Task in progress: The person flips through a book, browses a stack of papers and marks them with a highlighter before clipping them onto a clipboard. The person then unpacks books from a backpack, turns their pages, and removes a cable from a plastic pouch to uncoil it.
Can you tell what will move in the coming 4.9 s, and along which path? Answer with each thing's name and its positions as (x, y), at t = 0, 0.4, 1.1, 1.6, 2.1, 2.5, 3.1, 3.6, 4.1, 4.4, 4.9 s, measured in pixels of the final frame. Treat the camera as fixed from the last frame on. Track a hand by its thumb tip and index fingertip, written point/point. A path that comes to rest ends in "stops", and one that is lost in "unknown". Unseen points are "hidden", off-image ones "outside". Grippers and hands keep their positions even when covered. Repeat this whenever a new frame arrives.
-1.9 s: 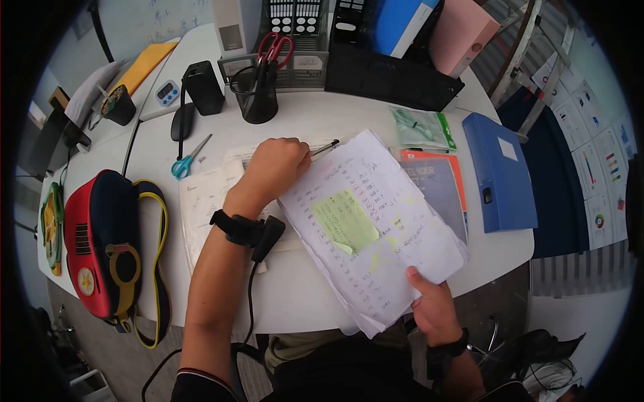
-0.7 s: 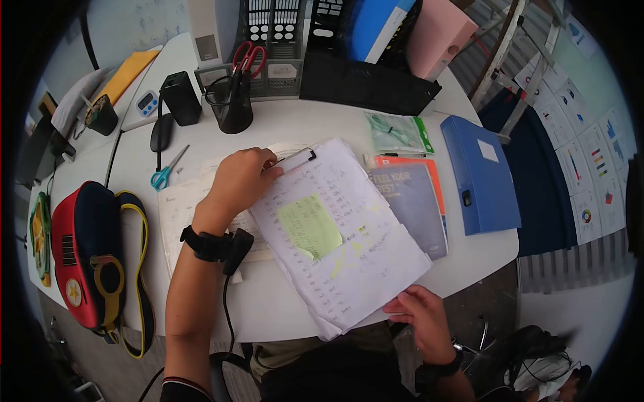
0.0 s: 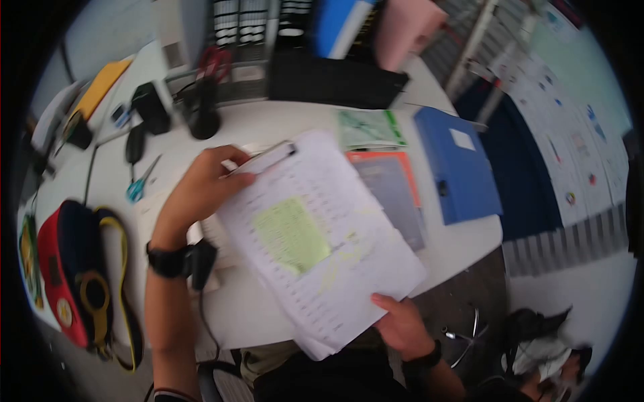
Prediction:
clipboard with stack of papers: (320, 241) (394, 205) (462, 169) (460, 176) stops
red and navy backpack: (77, 273) (77, 273) (77, 273) (77, 273) (77, 273) (70, 287) (69, 294) (77, 282) (83, 286) (85, 286) (34, 260)
left hand: (250, 178)/(246, 165) (228, 141)/(223, 122) (238, 158)/(237, 140) (243, 162)/(247, 142) (173, 285)/(160, 264) (92, 335)/(72, 323) (77, 321)/(75, 321) (73, 325)/(74, 330) (71, 321)/(59, 322) (107, 308)/(85, 296) unknown
right hand: (374, 295)/(365, 278) (450, 266)/(448, 239) (487, 212)/(482, 213) (412, 264)/(423, 287) (267, 292)/(293, 294) (256, 278)/(285, 284) (257, 277)/(284, 283) (256, 280)/(284, 286) (257, 280)/(281, 286) (259, 280)/(275, 285) (261, 267)/(277, 277)

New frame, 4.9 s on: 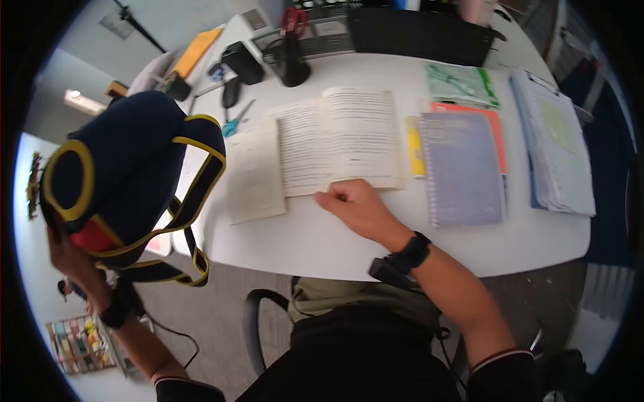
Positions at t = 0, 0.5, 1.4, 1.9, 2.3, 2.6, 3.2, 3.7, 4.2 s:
red and navy backpack: (119, 176) (293, 145) (260, 166) (262, 175) (270, 180) (265, 183) (262, 190) (260, 197) (237, 207)
left hand: (57, 218)/(54, 209) (241, 200)/(236, 174) (346, 157)/(310, 182) (340, 159)/(320, 170) (318, 267)/(296, 218) (308, 270)/(293, 247) (268, 276)/(249, 242) (251, 263)/(239, 262) (197, 184)/(193, 184)
right hand: (320, 196)/(336, 211) (412, 126)/(375, 123) (364, 181)/(381, 193) (305, 293)/(322, 302) (335, 287)/(339, 270) (321, 285)/(328, 256) (324, 258)/(336, 292) (258, 292)/(260, 257) (230, 243)/(234, 206)

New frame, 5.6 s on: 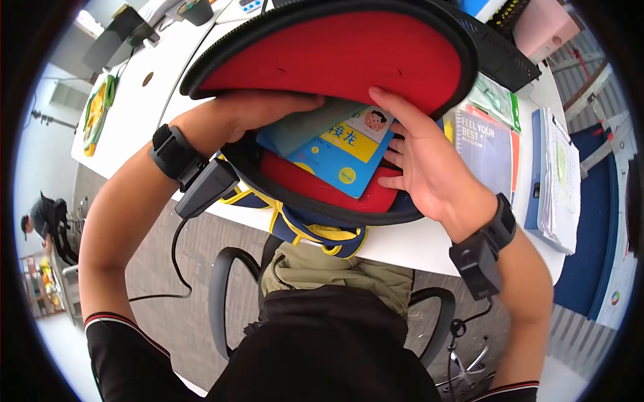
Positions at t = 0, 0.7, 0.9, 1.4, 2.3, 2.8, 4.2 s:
red and navy backpack: (327, 111) (377, 129) (377, 129) (377, 129) (377, 129) (363, 127) (149, 122)
blue poetry book: (337, 149) (361, 138) (364, 117) (411, 278) (462, 240) (497, 192) (482, 188)
translucent teal pencil case: (307, 125) (314, 111) (294, 86) (348, 291) (483, 249) (494, 181) (484, 180)
left hand: (325, 102)/(320, 79) (283, 69)/(308, 73) (244, 67)/(277, 71) (334, 283)/(334, 204) (197, 163)/(220, 144) (304, 178)/(296, 141) (106, 143)/(105, 137)
right hand: (382, 92)/(372, 106) (426, 73)/(404, 70) (479, 61)/(450, 52) (472, 191)/(444, 178) (521, 240)/(511, 223) (522, 182)/(511, 171) (514, 183)/(502, 175)

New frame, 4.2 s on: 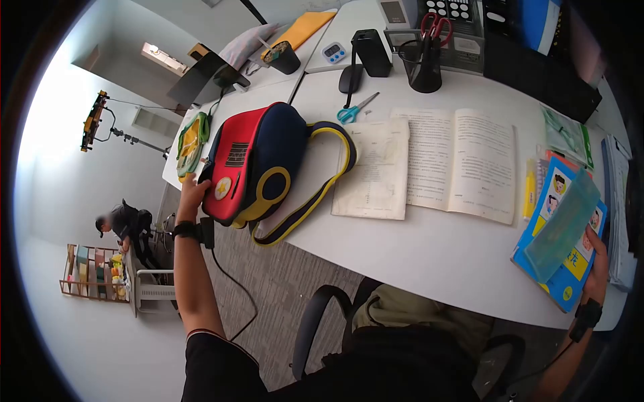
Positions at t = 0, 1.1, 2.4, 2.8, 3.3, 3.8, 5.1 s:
blue poetry book: (560, 234) (562, 234) (562, 229) (567, 228) (564, 222) (553, 224) (565, 230)
translucent teal pencil case: (562, 226) (561, 226) (567, 224) (576, 223) (574, 164) (480, 90) (467, 72)
left hand: (208, 179)/(206, 173) (309, 211)/(309, 195) (468, 237)/(475, 211) (535, 284)/(530, 216) (543, 277)/(546, 195) (531, 278)/(545, 206) (535, 239)/(536, 204)
right hand: (587, 227)/(577, 219) (587, 228)/(578, 220) (594, 213)/(588, 208) (545, 233)/(583, 215) (571, 207)/(592, 165) (512, 117)/(500, 81) (577, 268)/(586, 257)

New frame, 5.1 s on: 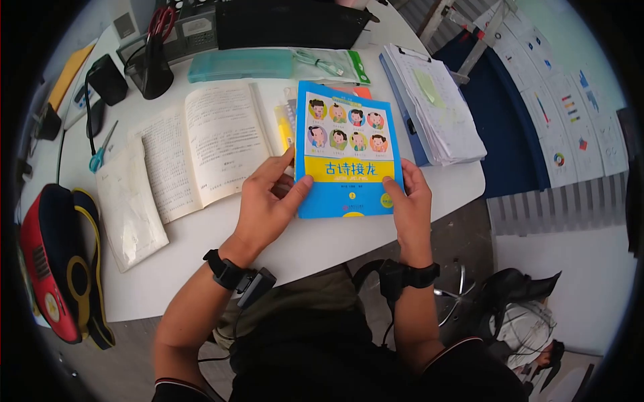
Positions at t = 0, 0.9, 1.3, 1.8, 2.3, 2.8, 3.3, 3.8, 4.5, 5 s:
blue poetry book: (347, 153) (330, 118) (182, 105) (173, 162) (183, 159) stops
left hand: (309, 182)/(295, 147) (270, 184)/(279, 139) (130, 126)/(177, 95) (142, 157)/(172, 130) (169, 196)/(203, 178) (162, 194)/(192, 178) (158, 235)/(185, 223) (157, 219)/(184, 207) (150, 216)/(176, 198) (158, 184)/(187, 163)
right hand: (387, 178)/(395, 162) (423, 172)/(427, 144) (249, 83)/(220, 88) (265, 109)/(245, 118) (272, 107)/(255, 108) (272, 111)/(260, 95) (273, 116)/(259, 96) (277, 115)/(263, 95) (283, 113)/(271, 95) (288, 116)/(277, 97)

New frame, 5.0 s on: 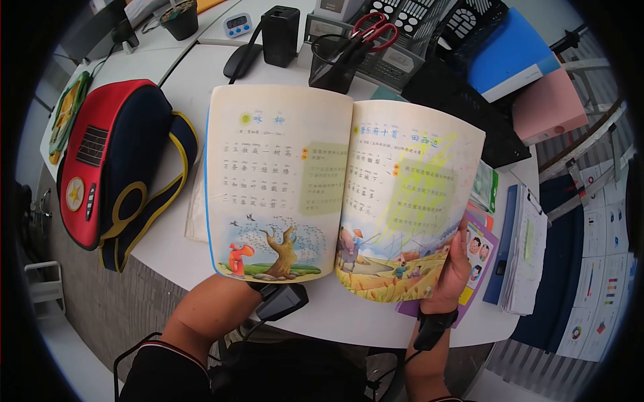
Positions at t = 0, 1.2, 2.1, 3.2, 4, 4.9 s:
left hand: (292, 194)/(341, 204) (318, 244)/(327, 212) stops
right hand: (456, 238)/(450, 206) (456, 237)/(451, 208) (457, 236)/(451, 208) (459, 236)/(451, 205) (462, 236)/(450, 206) (465, 245)/(449, 226)

